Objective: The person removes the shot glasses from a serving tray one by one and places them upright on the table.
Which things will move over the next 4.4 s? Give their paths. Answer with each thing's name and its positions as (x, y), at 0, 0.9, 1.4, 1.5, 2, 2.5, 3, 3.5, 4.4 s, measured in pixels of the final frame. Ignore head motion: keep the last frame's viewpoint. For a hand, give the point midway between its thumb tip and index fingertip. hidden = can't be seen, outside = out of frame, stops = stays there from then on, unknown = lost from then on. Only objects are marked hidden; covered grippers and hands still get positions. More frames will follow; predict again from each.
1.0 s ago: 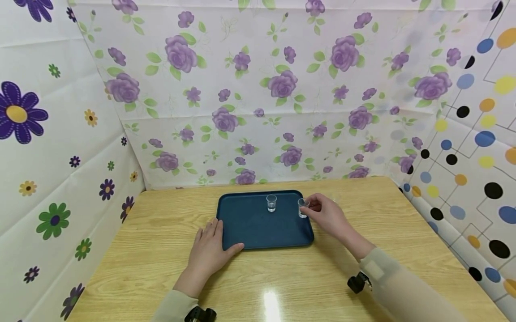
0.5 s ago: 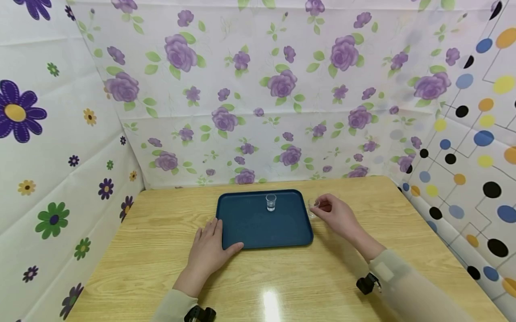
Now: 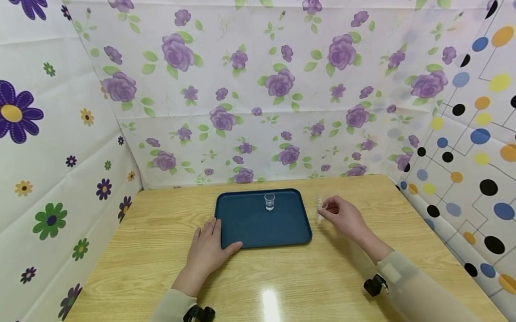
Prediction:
right hand: (317, 207) (320, 211) (320, 211) (320, 210) (318, 197) (299, 193) (284, 193) (275, 193) (267, 195)

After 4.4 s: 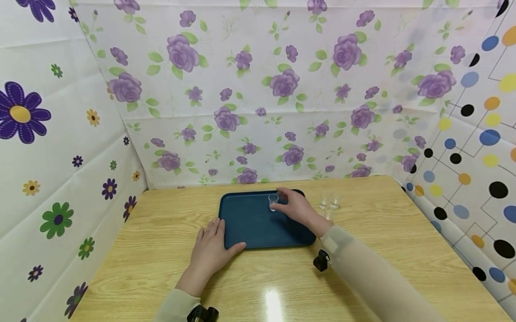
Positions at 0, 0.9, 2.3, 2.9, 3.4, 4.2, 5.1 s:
clear shot glass: (273, 203) (273, 203) (282, 206) (300, 205) (315, 201) (341, 204) (343, 214)
right hand: (270, 195) (268, 200) (276, 203) (294, 202) (308, 199) (335, 199) (337, 208)

